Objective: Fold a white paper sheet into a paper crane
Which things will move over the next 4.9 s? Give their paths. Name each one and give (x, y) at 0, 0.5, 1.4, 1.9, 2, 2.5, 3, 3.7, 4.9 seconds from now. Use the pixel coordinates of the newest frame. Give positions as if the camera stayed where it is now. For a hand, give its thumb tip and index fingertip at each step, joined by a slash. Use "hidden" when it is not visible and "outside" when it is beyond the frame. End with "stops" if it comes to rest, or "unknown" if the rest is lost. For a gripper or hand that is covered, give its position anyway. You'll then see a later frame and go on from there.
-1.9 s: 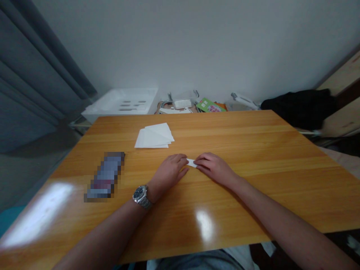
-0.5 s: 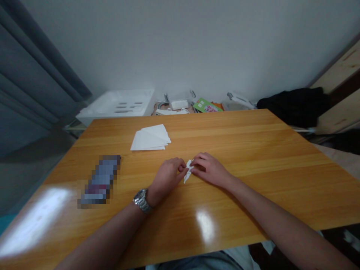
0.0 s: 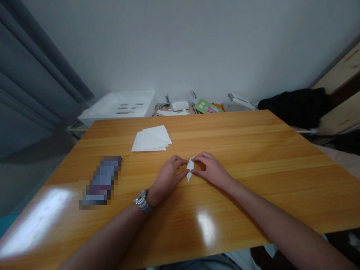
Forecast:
left hand: (188, 170)/(189, 165) (187, 169)/(187, 165) (186, 168)/(187, 167) (187, 168)/(186, 170) (187, 168)/(186, 170) (187, 172)/(187, 171) (188, 172)/(188, 172) (189, 178)/(194, 171) (192, 183)/(198, 174)
right hand: (192, 170)/(191, 162) (192, 170)/(192, 161) (192, 170)/(192, 167) (192, 169)/(192, 167) (192, 169)/(192, 168) (192, 171)/(192, 170) (195, 173)/(190, 173) (197, 173)/(190, 167) (196, 168)/(193, 167)

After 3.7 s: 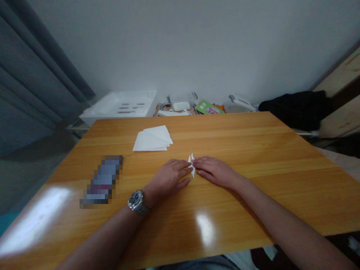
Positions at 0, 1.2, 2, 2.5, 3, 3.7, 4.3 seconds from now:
left hand: (190, 179)/(195, 171) (193, 183)/(199, 174) (187, 164)/(188, 160) (186, 165)/(187, 160) (189, 164)/(186, 164) stops
right hand: (198, 173)/(191, 168) (197, 169)/(194, 167) (196, 170)/(196, 163) (195, 170)/(193, 163) (194, 171)/(193, 165) (196, 166)/(195, 169) (196, 167)/(194, 169)

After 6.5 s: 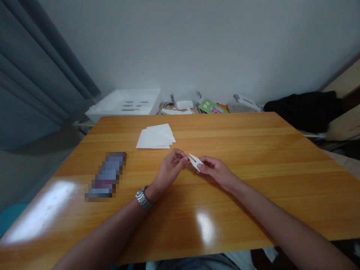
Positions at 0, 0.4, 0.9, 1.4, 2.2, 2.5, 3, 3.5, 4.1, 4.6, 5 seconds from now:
left hand: (188, 158)/(186, 158) (192, 163)/(189, 161) (193, 167)/(191, 164) (193, 166)/(195, 165) (194, 166)/(192, 166) (195, 166)/(192, 165) (198, 168)/(194, 167) (199, 168)/(194, 169) (197, 164)/(193, 166) (192, 161)/(191, 163) (191, 160)/(190, 163)
right hand: (197, 166)/(194, 166) (196, 168)/(195, 169) (195, 169)/(196, 173) (196, 167)/(197, 170) (197, 165)/(196, 163) (197, 166)/(197, 166) (198, 164)/(198, 165) (198, 164)/(198, 166) (198, 163)/(196, 161) (195, 166)/(195, 164) (196, 165)/(195, 165)

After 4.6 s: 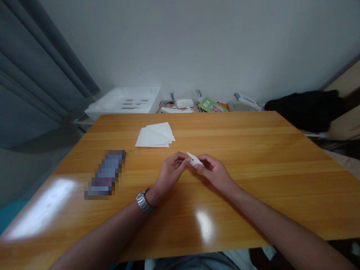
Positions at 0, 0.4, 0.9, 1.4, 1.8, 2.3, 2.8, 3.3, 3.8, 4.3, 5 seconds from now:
white paper crane: (195, 160) (194, 161) (192, 159) (194, 158) (195, 159) (193, 162) (194, 161) (193, 161) (192, 164) (202, 156) (223, 140)
left hand: (191, 160)/(190, 162) (190, 159)/(189, 162) (187, 157)/(185, 161) (188, 158)/(185, 163) (183, 154)/(188, 150) (191, 161)/(189, 164) (189, 159)/(187, 164) (188, 159)/(187, 163) (188, 161)/(185, 165) (183, 156)/(184, 156) (184, 159)/(184, 162)
right hand: (194, 165)/(194, 163) (195, 164)/(194, 164) (196, 163)/(197, 157) (197, 162)/(197, 166) (197, 164)/(198, 167) (198, 162)/(200, 167) (201, 159)/(202, 165) (202, 159)/(204, 166) (200, 163)/(198, 156) (207, 155)/(206, 155) (227, 140)/(227, 142)

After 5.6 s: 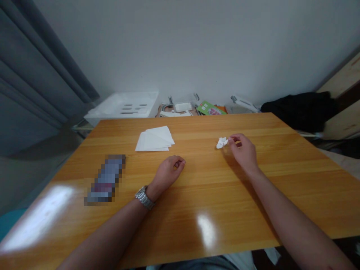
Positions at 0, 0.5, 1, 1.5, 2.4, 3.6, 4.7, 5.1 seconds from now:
white paper sheet: hidden hidden hidden (154, 140) (154, 139) (186, 162) (191, 166) (191, 167)
left hand: (184, 162)/(184, 165) (184, 163)/(185, 165) (184, 162)/(185, 164) (165, 143)/(166, 137) (161, 143)/(160, 140) (179, 176)/(189, 167) (190, 165)/(187, 152) (189, 166)/(188, 153)
right hand: (230, 139)/(230, 138) (205, 158)/(208, 161) (199, 165)/(202, 167) (199, 165)/(202, 166) (199, 165)/(202, 167) (203, 157)/(204, 161) (196, 166)/(192, 156) (193, 167)/(190, 153)

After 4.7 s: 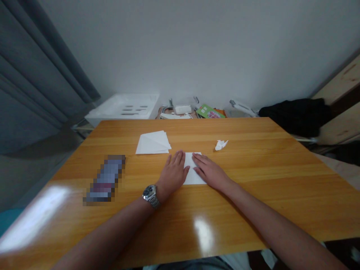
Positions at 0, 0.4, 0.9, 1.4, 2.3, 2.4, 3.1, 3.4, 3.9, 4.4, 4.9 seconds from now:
left hand: (189, 166)/(186, 154) (188, 168)/(187, 155) (187, 169)/(187, 155) (187, 169)/(186, 155) (192, 186)/(190, 161) (192, 186)/(189, 161) (191, 186)/(189, 161) (191, 188)/(191, 166) (189, 183)/(188, 171) (190, 176)/(188, 171) (187, 169)/(187, 162)

